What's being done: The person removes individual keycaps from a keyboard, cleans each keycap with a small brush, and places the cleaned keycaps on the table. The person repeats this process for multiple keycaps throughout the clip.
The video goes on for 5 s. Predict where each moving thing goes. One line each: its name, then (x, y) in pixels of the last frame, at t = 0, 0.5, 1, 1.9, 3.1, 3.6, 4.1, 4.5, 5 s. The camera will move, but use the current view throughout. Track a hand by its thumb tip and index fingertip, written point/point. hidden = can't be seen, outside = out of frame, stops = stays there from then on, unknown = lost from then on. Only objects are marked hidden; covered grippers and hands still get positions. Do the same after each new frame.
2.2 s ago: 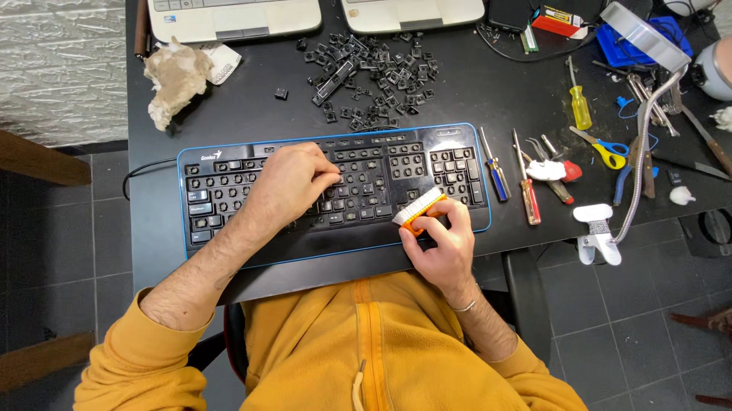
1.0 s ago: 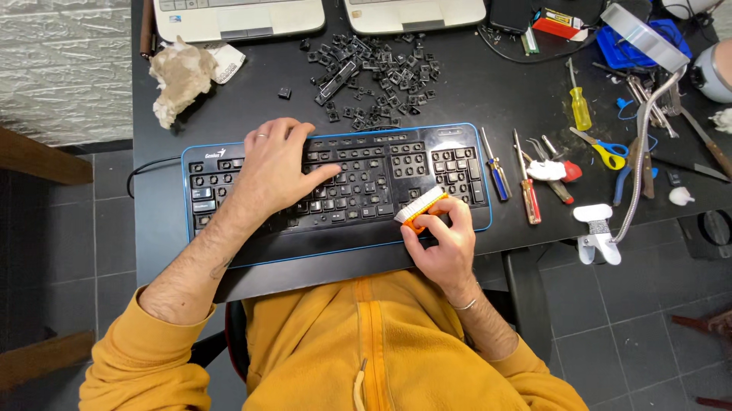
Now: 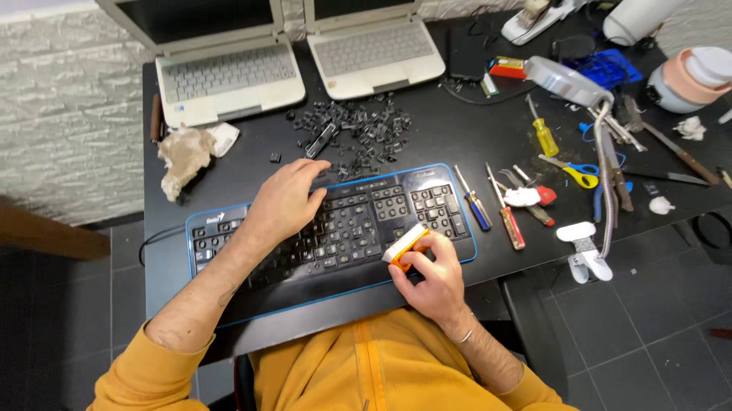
orange brush with white bristles: (406, 244) (412, 247) (413, 247) (387, 253) (369, 259) (363, 260) (356, 266) (367, 248) (354, 265)
black keycap: hidden hidden hidden (329, 225) (342, 257) (342, 265) (335, 247) (342, 259) (340, 271)
left hand: (327, 190)/(329, 162) (353, 136)/(361, 138) (362, 133)/(365, 142) (322, 229)/(327, 209) (339, 260)/(342, 253) (340, 264)/(343, 257) (335, 251)/(340, 236) (339, 266)/(342, 252) (341, 275)/(341, 264)
right hand: (392, 261)/(403, 262) (399, 264)/(410, 266) (398, 264)/(410, 266) (379, 271)/(392, 272) (359, 287)/(375, 286) (346, 288)/(366, 288) (348, 294)/(364, 289) (356, 271)/(373, 274) (348, 289)/(366, 288)

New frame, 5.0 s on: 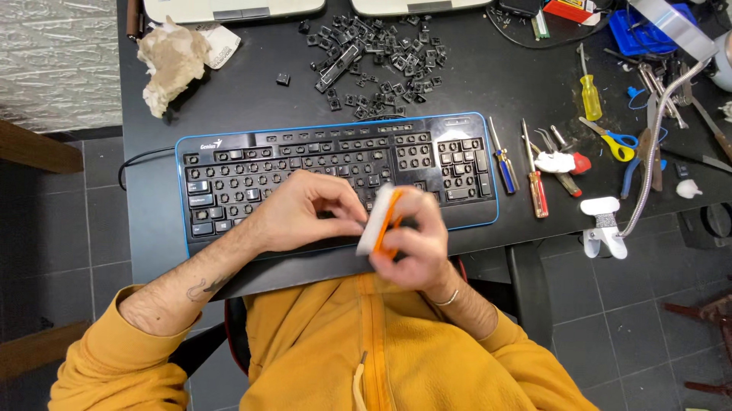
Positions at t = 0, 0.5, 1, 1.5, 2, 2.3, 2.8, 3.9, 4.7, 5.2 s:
orange brush with white bristles: (380, 220) (385, 218) (383, 221) (379, 232) (407, 195) (386, 227) (373, 228) (383, 206) (418, 204) (419, 204)
black keycap: (363, 225) (355, 195) (366, 207) (360, 196) (365, 212) (359, 206) (361, 223) (366, 210) (215, 164) (219, 173)
left hand: (364, 230)/(365, 217) (358, 203)/(364, 181) (363, 215)/(367, 202) (356, 203)/(362, 187) (361, 216)/(365, 203) (359, 213)/(366, 193) (358, 229)/(366, 211) (363, 214)/(364, 195) (224, 174)/(216, 152) (217, 181)/(222, 168)
right hand: (373, 246)/(390, 246) (380, 249)/(395, 245) (375, 247)/(391, 246) (372, 262)/(388, 257) (395, 214)/(410, 222) (388, 259)/(394, 249) (367, 242)/(386, 247) (364, 242)/(381, 239) (403, 223)/(417, 223) (404, 221)/(420, 222)

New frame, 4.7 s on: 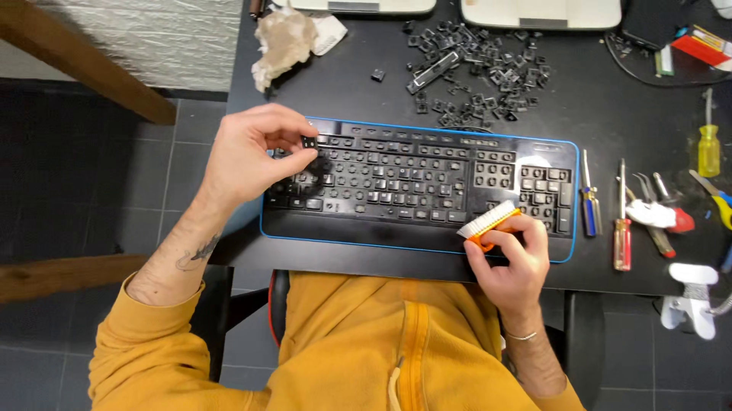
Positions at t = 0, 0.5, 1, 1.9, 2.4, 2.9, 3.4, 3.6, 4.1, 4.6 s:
left hand: (315, 153)/(314, 132) (302, 158)/(310, 147) stops

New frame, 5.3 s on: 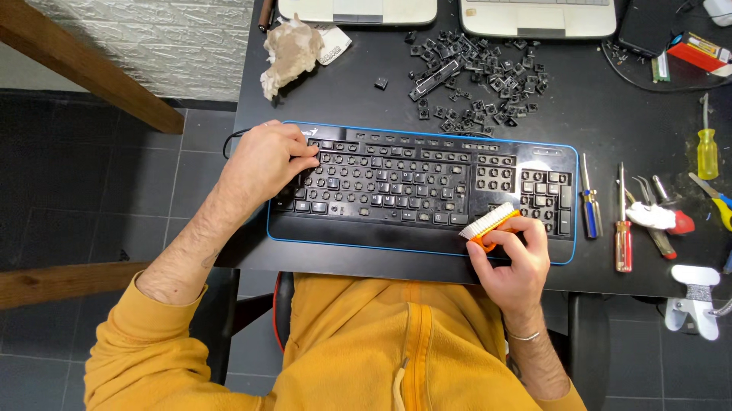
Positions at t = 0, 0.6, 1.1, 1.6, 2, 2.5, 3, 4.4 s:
orange brush with white bristles: (489, 224) (490, 223) (491, 224) (498, 224) (504, 228) (503, 228) (497, 228) (459, 224)
black keycap: hidden hidden hidden hidden hidden hidden (474, 111) (433, 197)
left hand: (313, 161)/(318, 153) (309, 160)/(315, 150) (305, 116)/(306, 105) (431, 118)/(434, 117) (469, 97)/(475, 93) (481, 109)/(482, 108) (472, 105)/(480, 103) (429, 202)/(436, 189)
right hand: (472, 238)/(487, 242) (472, 238)/(487, 242) (474, 237)/(489, 241) (479, 238)/(494, 241) (483, 243)/(496, 246) (483, 244)/(497, 247) (478, 242)/(492, 246) (439, 241)/(454, 247)

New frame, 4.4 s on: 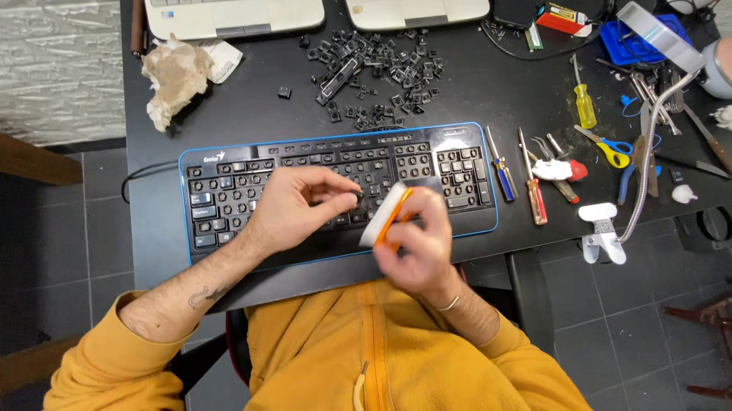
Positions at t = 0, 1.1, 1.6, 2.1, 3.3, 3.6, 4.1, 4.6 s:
orange brush with white bristles: (388, 216) (408, 190) (405, 193) (403, 189) (403, 189) (387, 199) (377, 223) (392, 200)
black keycap: (358, 195) (370, 237) (369, 223) (366, 219) (364, 214) (359, 218) (358, 207) (360, 213)
left hand: (354, 201)/(359, 187) (370, 242)/(374, 222) (364, 226)/(370, 216) (361, 222)/(369, 212) (361, 220)/(368, 204) (360, 222)/(365, 209) (359, 213)/(367, 198) (362, 223)/(366, 204)
right hand: (372, 237)/(389, 239) (393, 211)/(409, 222) (387, 214)/(403, 224) (384, 210)/(402, 221) (385, 210)/(402, 217) (367, 223)/(383, 230) (369, 248)/(386, 248) (374, 221)/(393, 231)

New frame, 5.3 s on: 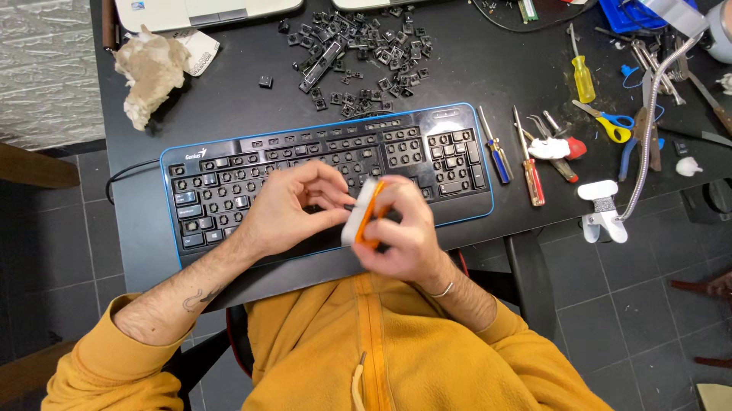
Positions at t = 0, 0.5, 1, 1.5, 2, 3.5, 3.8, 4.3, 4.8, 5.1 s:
orange brush with white bristles: (364, 213) (367, 210) (367, 217) (391, 197) (374, 200) (412, 176) (491, 168) (505, 175) stops
black keycap: (348, 209) (351, 211) (352, 209) (352, 199) (351, 211) (346, 200) (351, 203) (396, 202) (410, 195) (419, 199)
left hand: (352, 217)/(347, 185) (354, 219)/(350, 192) (355, 218)/(355, 197) (347, 201)/(353, 188) (352, 217)/(354, 201) (344, 209)/(353, 191) (346, 209)/(358, 192) (394, 207)/(405, 193) (404, 203)/(426, 156) (408, 203)/(432, 171)
right hand: (350, 236)/(371, 240) (360, 236)/(379, 237) (356, 247)/(376, 245) (380, 220)/(397, 224) (361, 230)/(377, 231) (402, 196)/(416, 204) (463, 193)/(483, 182) (478, 197)/(497, 192) (484, 200)/(494, 193) (486, 201)/(494, 193)

